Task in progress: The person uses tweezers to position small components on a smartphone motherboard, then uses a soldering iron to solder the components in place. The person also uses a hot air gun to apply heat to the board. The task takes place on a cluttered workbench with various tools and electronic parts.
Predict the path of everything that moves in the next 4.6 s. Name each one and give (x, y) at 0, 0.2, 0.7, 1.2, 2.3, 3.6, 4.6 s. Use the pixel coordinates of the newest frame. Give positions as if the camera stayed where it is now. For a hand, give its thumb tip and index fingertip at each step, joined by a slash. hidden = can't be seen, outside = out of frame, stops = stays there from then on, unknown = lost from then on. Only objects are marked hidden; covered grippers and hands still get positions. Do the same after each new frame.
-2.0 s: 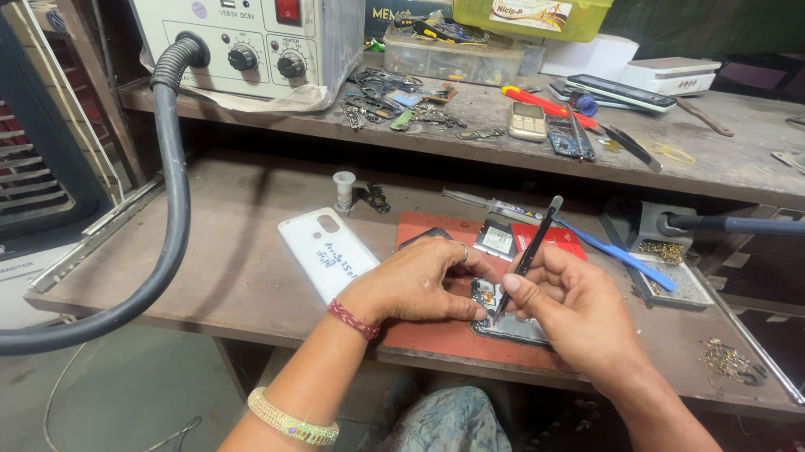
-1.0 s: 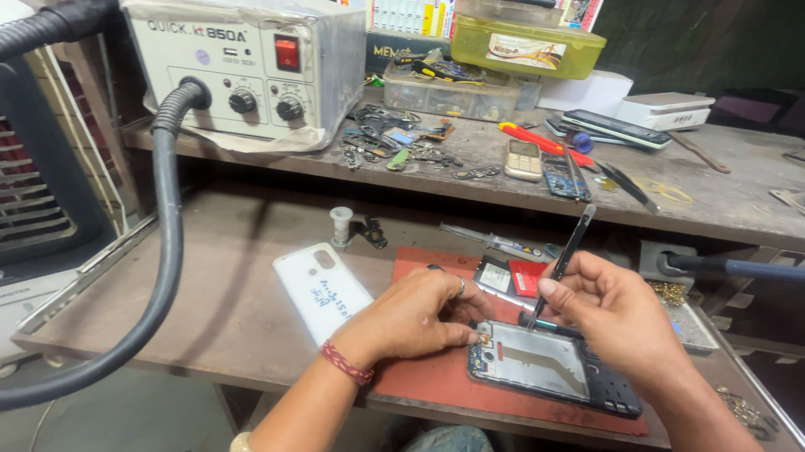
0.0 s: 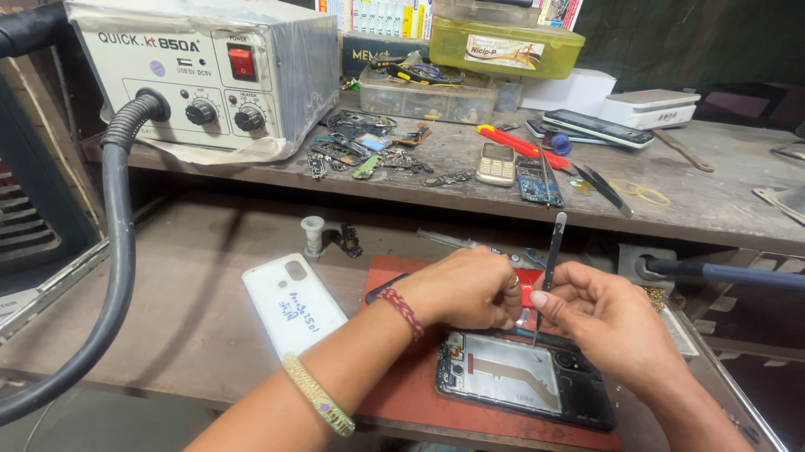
black tweezers: (548, 274) (545, 272) (501, 264) (494, 263) (471, 271) (469, 278) (480, 276)
teal and black precision screwdriver: (543, 338) (557, 339) hidden hidden (587, 357) (587, 357) hidden
left hand: (499, 320)/(508, 322) (521, 313)/(515, 306) (448, 330)/(454, 323) (447, 333)/(451, 325) (430, 321)/(433, 320) (428, 339)/(436, 327) (430, 352)/(437, 332)
right hand: (534, 293)/(532, 296) (534, 294)/(526, 289) (489, 286)/(489, 288) (480, 283)/(480, 286) (447, 290)/(464, 301) (443, 298)/(461, 308) (456, 298)/(464, 305)

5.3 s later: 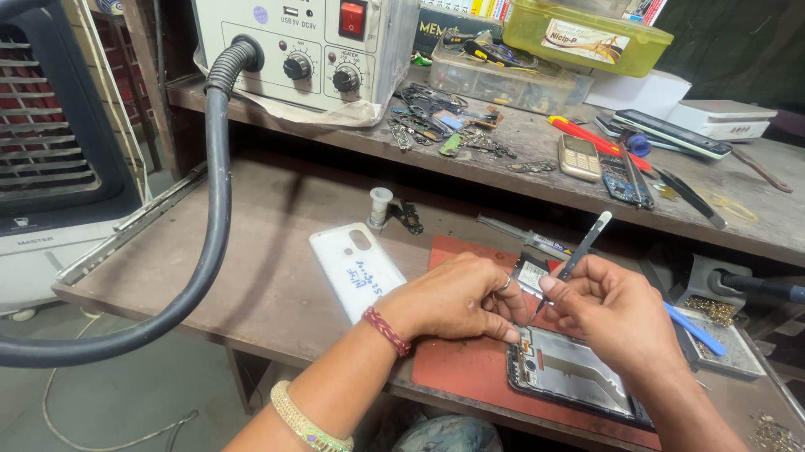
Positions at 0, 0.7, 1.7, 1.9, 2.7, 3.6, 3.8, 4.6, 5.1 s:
left hand: (508, 341)/(514, 321) (516, 340)/(515, 323) (497, 364)/(530, 350) (508, 356)/(528, 346) (520, 350)/(529, 341) (523, 349)/(533, 342) (522, 349)/(532, 342) (525, 347)/(526, 339) (517, 349)/(515, 339)

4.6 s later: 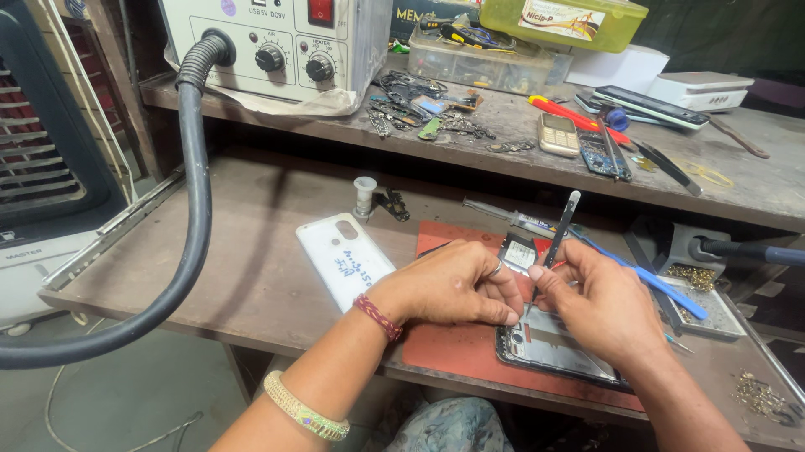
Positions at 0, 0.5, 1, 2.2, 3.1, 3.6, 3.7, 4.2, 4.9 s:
black tweezers: (552, 252) (554, 251) (552, 250) (553, 241) (529, 297) (523, 289) (524, 289) (548, 285) hidden
left hand: (511, 322)/(512, 314) (504, 325)/(501, 315) (494, 334)/(493, 321) (497, 327)/(498, 305) (505, 330)/(499, 309) (498, 302)/(501, 294) (500, 298)/(502, 289) (559, 260)/(577, 258) (660, 262)/(647, 256)
right hand: (530, 271)/(544, 273) (532, 270)/(547, 274) (532, 270)/(544, 274) (531, 262)/(537, 259) (537, 279)/(541, 273) (547, 291)/(548, 281) (547, 289)/(549, 281) (580, 285)/(598, 291) (764, 267)/outside

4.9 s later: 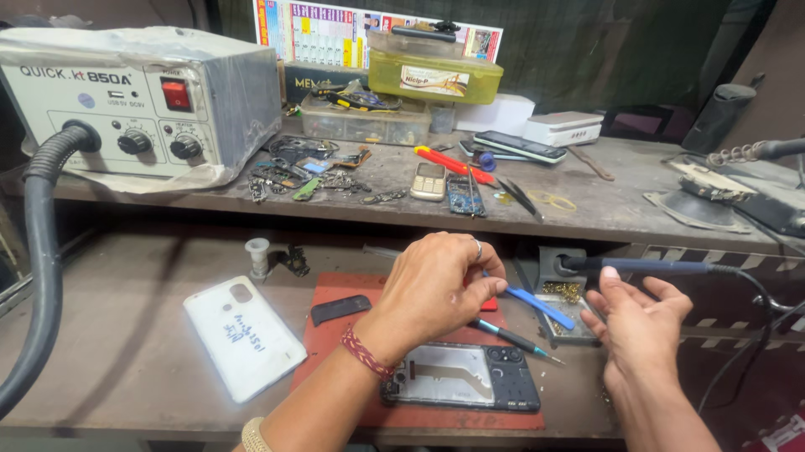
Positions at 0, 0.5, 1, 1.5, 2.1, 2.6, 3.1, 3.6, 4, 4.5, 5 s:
blue-handled soldering iron: (629, 266) (648, 262) (562, 271) (496, 280) (486, 285) stops
left hand: (499, 288)/(491, 284) (500, 289)/(489, 284) (394, 330)/(399, 320) (385, 346)/(390, 335) (385, 347)/(391, 335) (387, 348)/(392, 336) (386, 347)/(392, 337) (385, 348)/(391, 338) (385, 347)/(391, 338) (384, 347)/(390, 338) (378, 372)/(389, 347)
right hand: (607, 276)/(646, 282) (649, 256)/(651, 249) (573, 253)/(554, 272) (492, 270)/(476, 286) (480, 272)/(467, 290) (479, 273)/(468, 291) (475, 273)/(464, 293) stops

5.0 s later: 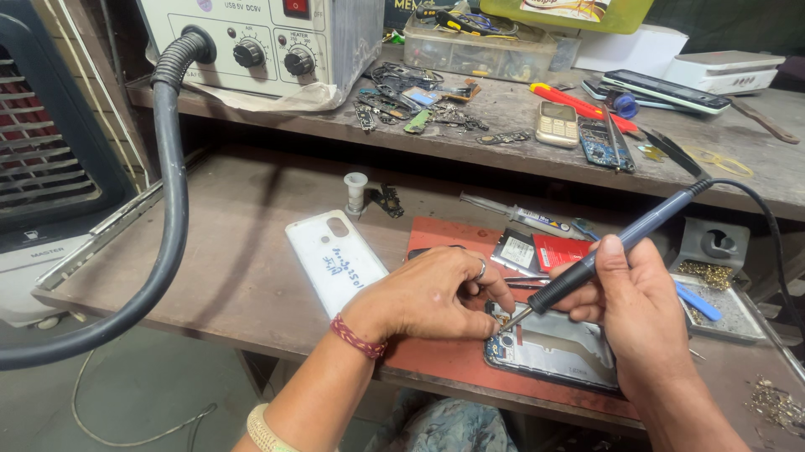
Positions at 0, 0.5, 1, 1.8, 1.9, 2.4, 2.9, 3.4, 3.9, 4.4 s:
blue-handled soldering iron: (604, 254) (603, 253) (612, 252) (605, 254) (605, 253) (607, 252) (603, 254) (602, 248) (609, 248) (621, 252)
right hand: (613, 239)/(591, 258) (610, 238)/(590, 257) (624, 235)/(601, 255) (618, 236)/(594, 257) (615, 236)/(593, 257) (618, 236)/(595, 257) (612, 238)/(594, 257) (613, 233)/(583, 237) (602, 245)/(602, 231) (628, 241)/(609, 239)

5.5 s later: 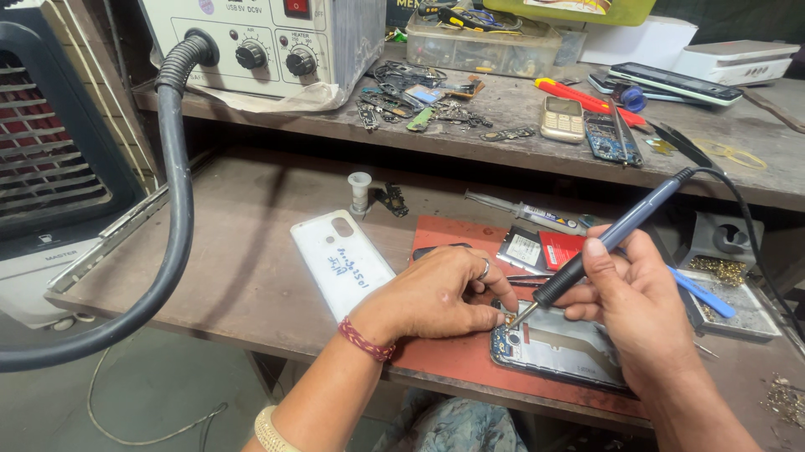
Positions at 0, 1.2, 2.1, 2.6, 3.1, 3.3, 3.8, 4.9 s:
right hand: (594, 244)/(586, 239) (595, 249)/(581, 208) (606, 247)/(588, 216) stops

